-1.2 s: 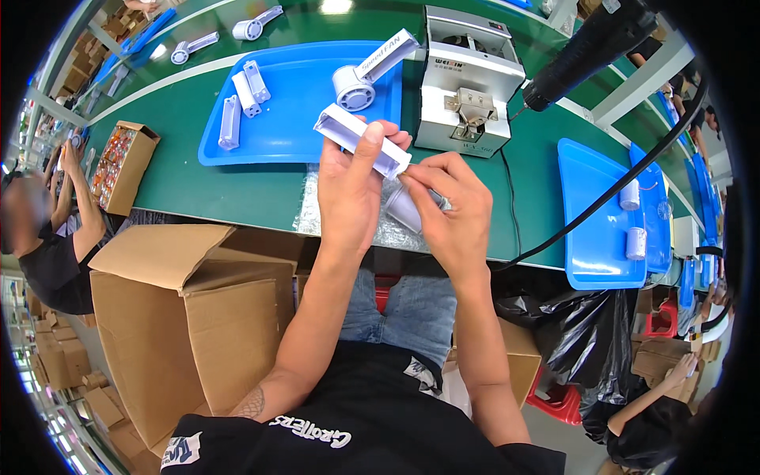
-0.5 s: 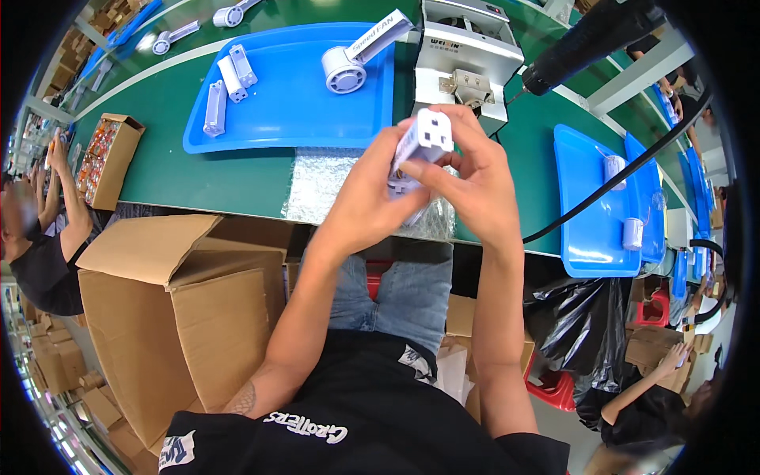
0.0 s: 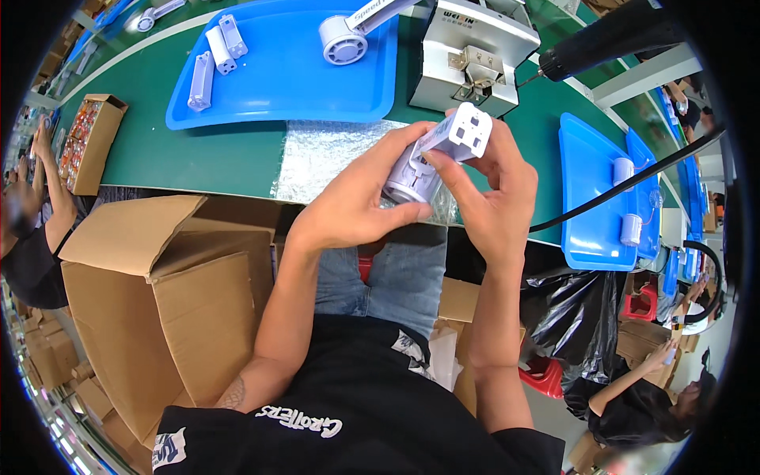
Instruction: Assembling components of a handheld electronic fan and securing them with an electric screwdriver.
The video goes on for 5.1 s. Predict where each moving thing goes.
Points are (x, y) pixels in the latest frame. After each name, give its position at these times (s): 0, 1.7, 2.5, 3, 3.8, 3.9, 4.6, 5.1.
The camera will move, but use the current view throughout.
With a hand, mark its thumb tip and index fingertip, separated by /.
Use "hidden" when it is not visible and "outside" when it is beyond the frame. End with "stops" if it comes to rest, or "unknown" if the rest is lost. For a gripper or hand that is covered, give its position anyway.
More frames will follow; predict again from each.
white fan handle shell: (454, 138) (381, 35) stops
white cylindrical fan head: (411, 180) (337, 72) stops
white fan handle shell: (233, 36) (231, 32) (264, 53) (304, 87) (413, 96) (438, 105) (485, 152) (483, 158)
white cylindrical fan head: hidden hidden (621, 197) (485, 250) (431, 186) (444, 187) (435, 169) (428, 171)
left hand: (426, 220)/(428, 130) (290, 32)/(263, 24) (223, 46)/(253, 26) (302, 86)/(313, 53) (434, 129)/(412, 70) (444, 143)/(432, 86) (438, 206)/(445, 122) (436, 200)/(454, 139)
right hand: (430, 158)/(449, 115) (662, 259)/(657, 248) (646, 200)/(641, 185) (466, 232)/(462, 214) (446, 161)/(460, 123) (454, 155)/(474, 107) (450, 162)/(477, 131) (447, 169)/(482, 134)

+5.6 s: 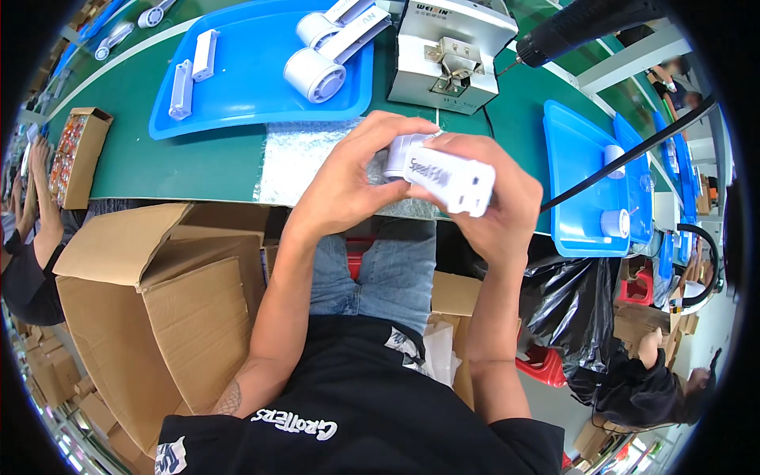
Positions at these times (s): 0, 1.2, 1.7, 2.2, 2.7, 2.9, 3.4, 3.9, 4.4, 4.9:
white fan handle shell: (449, 179) (377, 110) (310, 21) stops
white cylindrical fan head: (405, 158) (400, 42) (259, 53) stops
white fan handle shell: (205, 55) (205, 55) (205, 55) (182, 43) (209, 41) (227, 28) (293, 91) (290, 86) (355, 100) (412, 131)
white cylindrical fan head: (614, 162) (614, 162) (614, 162) (604, 157) (425, 230) (364, 145) (365, 157) (364, 157) (362, 168) (374, 173)
left hand: (413, 193)/(428, 129) (386, 151)/(368, 84) (242, 60)/(233, 33) (217, 62)/(208, 52) (202, 63)/(205, 52) (235, 65)/(236, 48) (293, 93)/(297, 82) (285, 87)/(292, 75) (349, 144)/(360, 67) (401, 188)/(395, 116)
right hand: (416, 183)/(445, 142) (449, 211)/(471, 141) (625, 156)/(625, 153) (595, 137)/(608, 136) (419, 251)/(418, 175) (376, 152)/(375, 106) (376, 125)/(379, 104) (381, 130)/(375, 111) (375, 145)/(384, 107) (399, 152)/(421, 117)

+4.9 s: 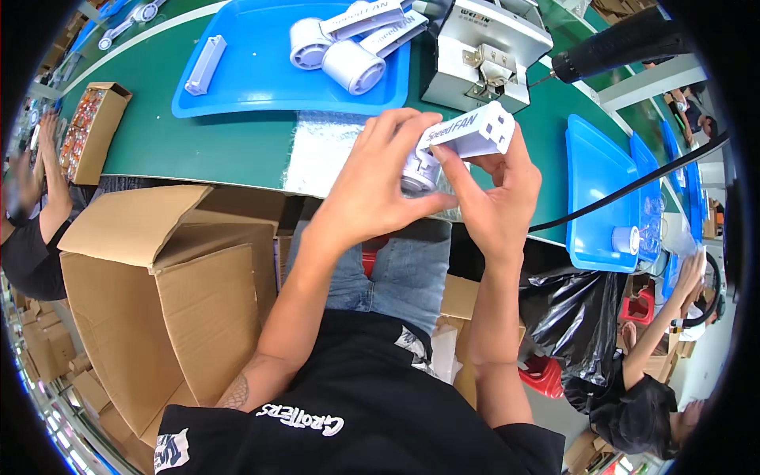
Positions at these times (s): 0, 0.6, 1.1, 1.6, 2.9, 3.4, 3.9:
white fan handle shell: (468, 133) (471, 162) (467, 147) outside (310, 12) stops
white cylindrical fan head: (419, 170) (417, 162) (418, 160) (298, 53) (273, 53) stops
white fan handle shell: (205, 65) (205, 65) (205, 65) (205, 65) (256, 34) (330, 86) (365, 91)
white cylindrical fan head: (626, 239) (626, 239) (626, 239) (626, 239) (645, 283) (442, 187) (420, 172)
left hand: (436, 188)/(439, 116) (437, 197)/(443, 132) (440, 193)/(442, 135) (333, 70)/(299, 21) (258, 19)/(241, 16) (321, 69)/(335, 46) (385, 94)/(355, 52)
right hand: (440, 152)/(465, 120) (448, 172)/(465, 138) (449, 166)/(461, 131) (555, 255)/(550, 208) (661, 289)/(658, 282) (412, 155)/(411, 147) (416, 147)/(425, 129)

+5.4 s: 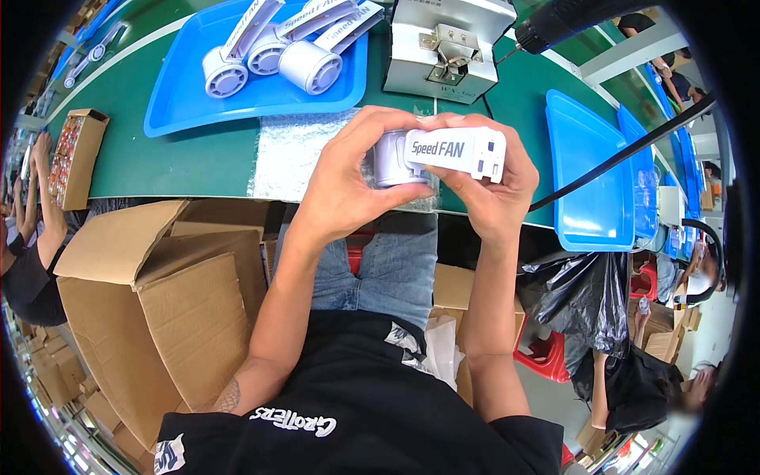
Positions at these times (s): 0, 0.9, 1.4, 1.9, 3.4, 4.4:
white fan handle shell: (455, 151) (451, 153) (450, 129) (428, 127) (408, 101) (426, 95)
white cylindrical fan head: (395, 159) (395, 157) (406, 159) (397, 150) (395, 135) (397, 135)
black electric screwdriver: (576, 17) (576, 17) (576, 17) (629, 69) outside (604, 22)
left hand: (421, 192)/(417, 122) (424, 189)/(415, 123) (428, 182)/(413, 129) (414, 181)/(402, 124) (402, 164)/(392, 109) (415, 163)/(397, 103)
right hand: (430, 164)/(454, 119) (429, 166)/(448, 122) (536, 137)/(561, 62) (640, 57)/(620, 16) unknown

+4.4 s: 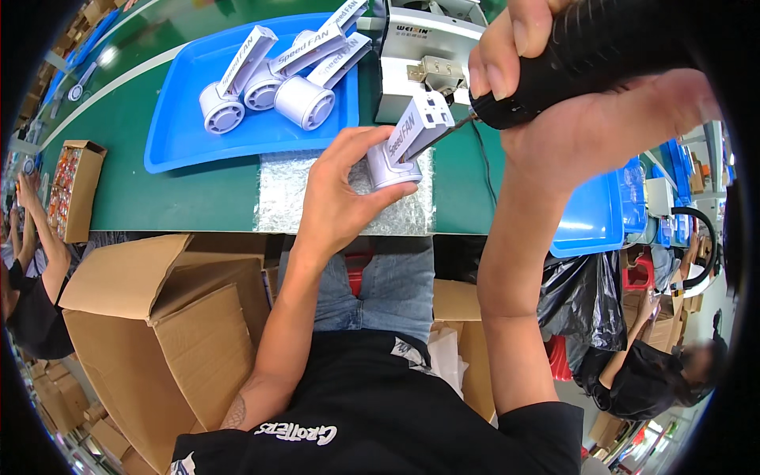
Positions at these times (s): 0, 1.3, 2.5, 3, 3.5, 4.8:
black electric screwdriver: (582, 53) (580, 25) (552, 37) outside (613, 40) (544, 22)

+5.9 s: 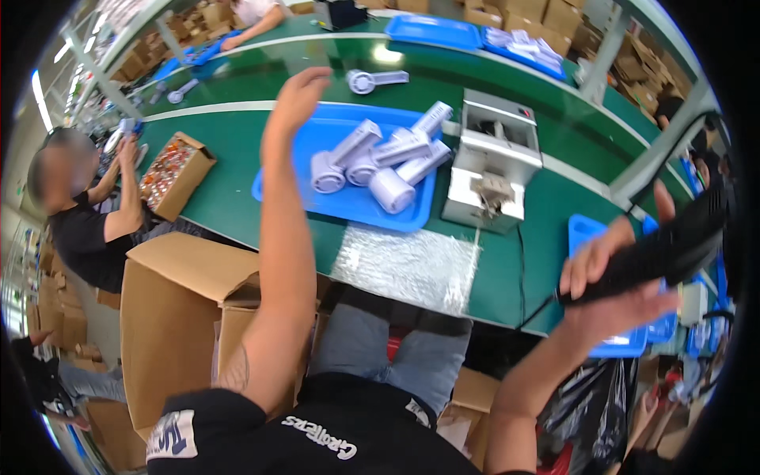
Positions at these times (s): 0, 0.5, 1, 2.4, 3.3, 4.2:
white fan handle shell: (354, 144) (322, 145) (458, 215) (457, 219) (460, 219) (464, 225)
white cylindrical fan head: (327, 172) (312, 183) (442, 250) stops
black electric screwdriver: (651, 252) (539, 109) (607, 156) (558, 147) (612, 181) (537, 176)
left hand: (336, 88)/(336, 79) (322, 183)/(304, 151) (457, 268)/(448, 222) stops
right hand: (680, 293)/(654, 185) (624, 70)/(578, 59) (664, 131)/(592, 47) (656, 104)/(598, 84) (660, 135)/(581, 39) (656, 225)/(601, 77)

